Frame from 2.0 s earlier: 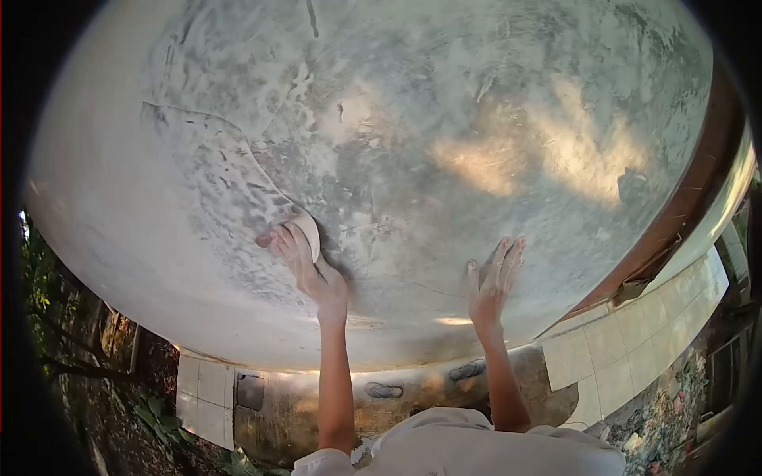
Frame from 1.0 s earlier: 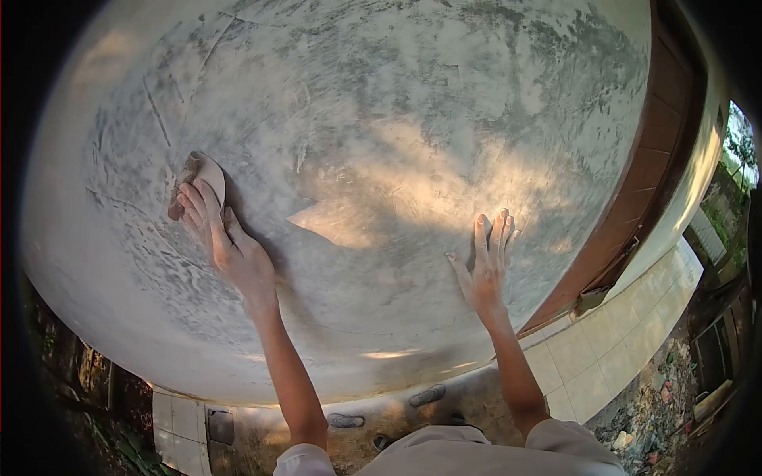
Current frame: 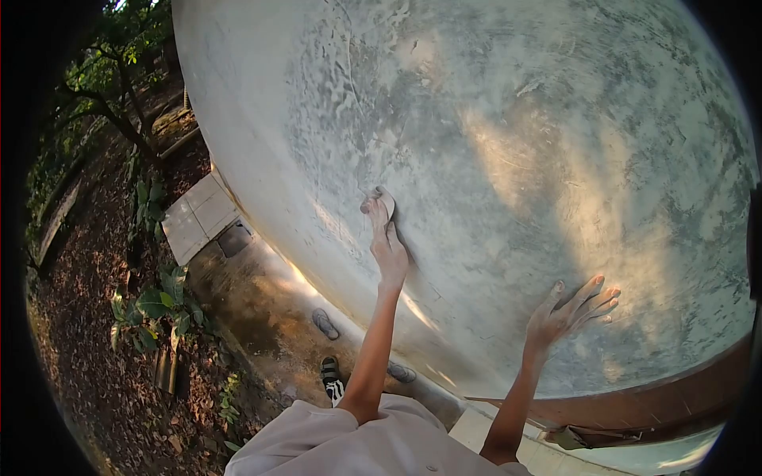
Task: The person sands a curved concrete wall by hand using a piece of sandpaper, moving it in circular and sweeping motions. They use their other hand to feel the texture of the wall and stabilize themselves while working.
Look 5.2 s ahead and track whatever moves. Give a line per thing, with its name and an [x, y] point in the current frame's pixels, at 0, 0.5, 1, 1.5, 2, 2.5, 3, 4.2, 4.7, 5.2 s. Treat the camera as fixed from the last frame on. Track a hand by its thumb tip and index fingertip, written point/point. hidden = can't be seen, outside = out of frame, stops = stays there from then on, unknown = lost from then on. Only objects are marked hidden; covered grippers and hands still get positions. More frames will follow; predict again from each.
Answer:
folded sheet of sandpaper: [380, 203] [376, 239] [332, 215] [293, 196] [284, 176] [308, 187] [313, 195] [271, 139] [261, 92] [281, 142]
left hand: [390, 221]/[379, 201] [387, 250]/[380, 241] [343, 223]/[341, 221] [295, 198]/[300, 204] [290, 179]/[295, 181] [315, 195]/[314, 193] [315, 202]/[317, 200] [277, 151]/[272, 141] [269, 111]/[263, 94] [293, 155]/[285, 139]

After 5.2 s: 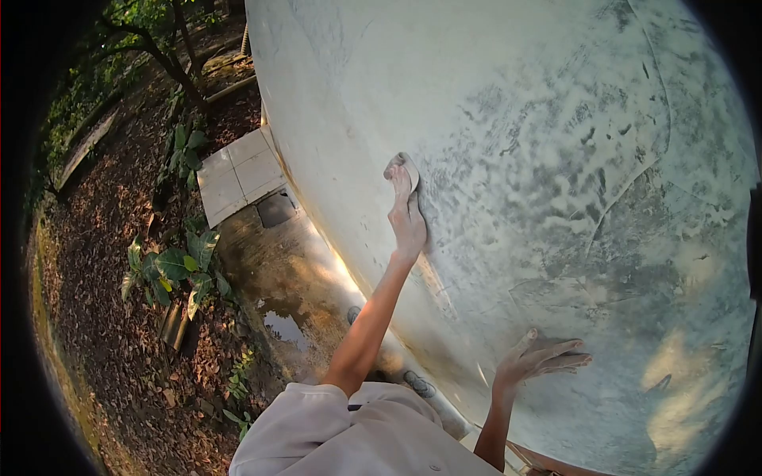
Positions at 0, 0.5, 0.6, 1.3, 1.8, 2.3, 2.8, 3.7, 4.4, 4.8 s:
folded sheet of sandpaper: [402, 171] [415, 207] [413, 195] [399, 123] [397, 158] [413, 127] [436, 39] [381, 133] [375, 103] [389, 80]
left hand: [417, 197]/[409, 170] [416, 222]/[414, 197] [411, 207]/[411, 180] [393, 144]/[403, 112] [388, 172]/[405, 149] [400, 147]/[419, 119] [423, 73]/[443, 31] [374, 153]/[383, 123] [365, 125]/[378, 99] [377, 98]/[393, 71]
right hand: [535, 329]/[581, 342] [500, 290]/[540, 277] [500, 284]/[540, 273] [487, 237]/[532, 233] [479, 224]/[525, 231] unknown

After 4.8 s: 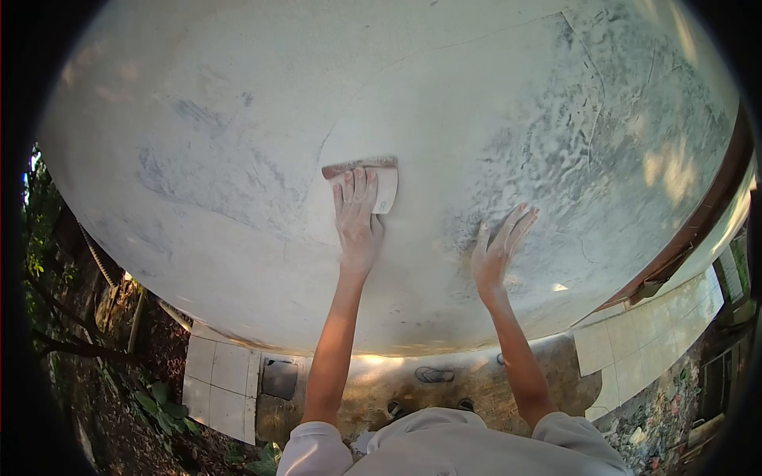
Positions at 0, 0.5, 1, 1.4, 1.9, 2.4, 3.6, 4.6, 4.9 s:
folded sheet of sandpaper: [364, 183] [411, 125] [388, 211] [469, 116] [447, 157] [426, 187] [423, 165] [529, 77] [464, 212]
left hand: [362, 208]/[370, 172] [402, 160]/[424, 117] [376, 245]/[360, 219] [360, 242]/[300, 218] [358, 244]/[300, 221] unknown
right hand: [486, 222]/[527, 205] [475, 218]/[507, 190] [370, 248]/[365, 208] [448, 135]/[446, 101] [434, 176]/[432, 146] [418, 204]/[417, 175] [421, 182]/[426, 150] [500, 108]/[513, 74] [452, 225]/[456, 198]

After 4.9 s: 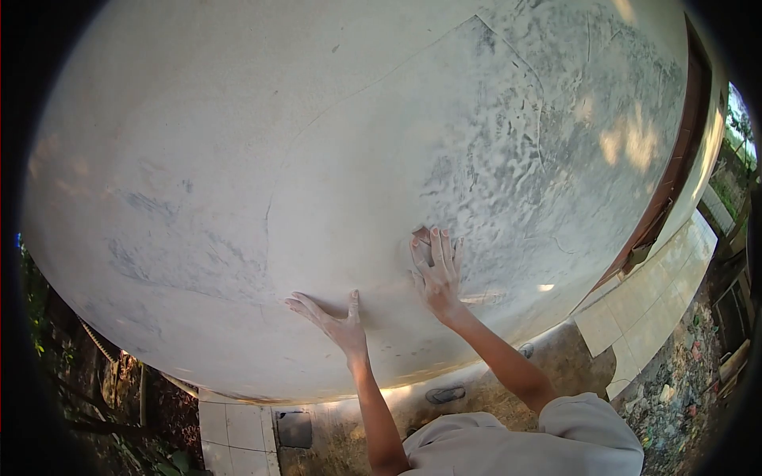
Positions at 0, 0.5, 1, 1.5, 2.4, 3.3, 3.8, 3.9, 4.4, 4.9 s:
folded sheet of sandpaper: [424, 246] [454, 146] [502, 123] [472, 180] [513, 225] [463, 278] [495, 266] [484, 266] [503, 266] [536, 278]
right hand: [415, 260]/[411, 235] [432, 183]/[441, 145] [478, 159]/[486, 124] [460, 205]/[462, 176] [495, 229]/[511, 213] [452, 283]/[463, 268] [485, 268]/[500, 260] [472, 271]/[488, 258] [494, 269]/[506, 260] [532, 275]/[536, 277]

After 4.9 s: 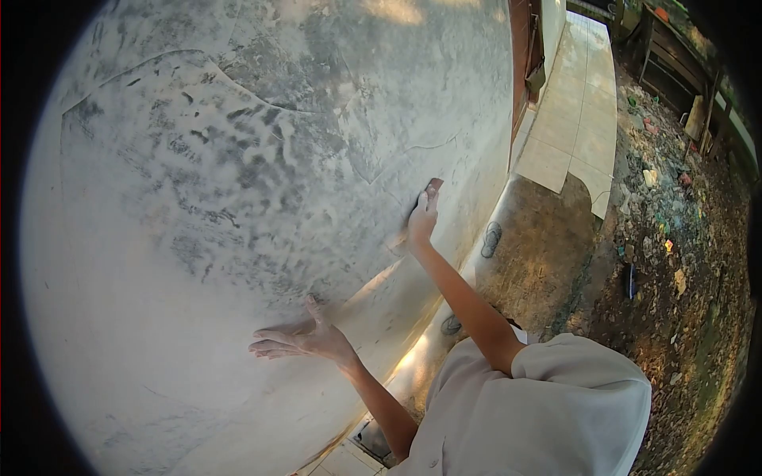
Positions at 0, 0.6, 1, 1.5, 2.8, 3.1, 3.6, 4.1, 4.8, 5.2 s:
folded sheet of sandpaper: [431, 192] [447, 185] [442, 190] [431, 183] [447, 164] [467, 151] [469, 138] [461, 136] [463, 118] [428, 157]
left hand: [308, 295]/[254, 333] [326, 283]/[270, 322] [331, 277]/[277, 317] [342, 268]/[290, 304] [373, 243]/[321, 274] [380, 234]/[326, 246] [398, 206]/[374, 177] [394, 215]/[383, 179] [395, 211]/[383, 178] [397, 204]/[380, 170]
right hand: [424, 195]/[432, 189] [441, 182]/[449, 179] [436, 189]/[443, 186] [426, 183]/[438, 174] [440, 166]/[449, 157] [463, 153]/[469, 152] [465, 137]/[467, 131] [458, 139]/[463, 130] [461, 120]/[466, 115] [424, 160]/[432, 144]

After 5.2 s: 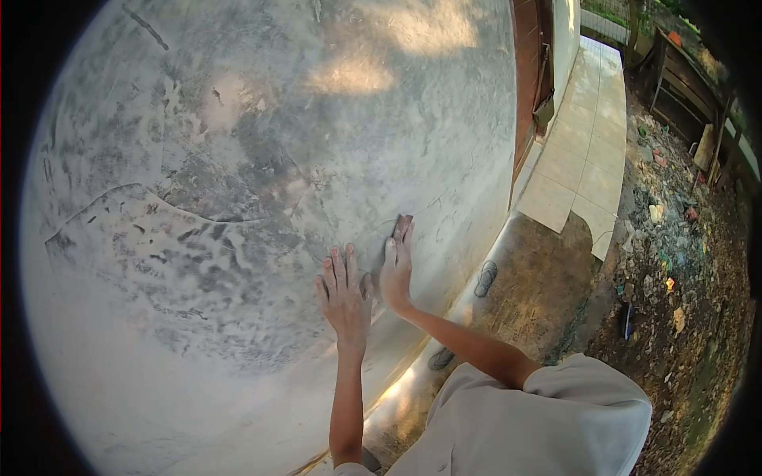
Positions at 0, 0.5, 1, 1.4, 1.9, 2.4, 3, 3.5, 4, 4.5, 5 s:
folded sheet of sandpaper: [401, 230] [453, 203] [457, 207] [416, 255] [417, 250] [426, 239] [434, 231] [442, 235] [459, 214] [455, 217] [451, 223]
left hand: [366, 278]/[347, 248] [365, 280]/[357, 249] [362, 288]/[366, 256] [360, 298]/[364, 266] [369, 296]/[373, 265] [392, 274]/[403, 244] stops
right hand: [396, 234]/[408, 214] [447, 203]/[455, 199] [452, 206]/[459, 203] [413, 257]/[424, 246] [417, 252]/[427, 242] [425, 241]/[435, 232] [432, 232]/[442, 226] [445, 234]/[450, 226] [446, 220]/[450, 211] [450, 222]/[456, 212] [448, 227]/[454, 218]

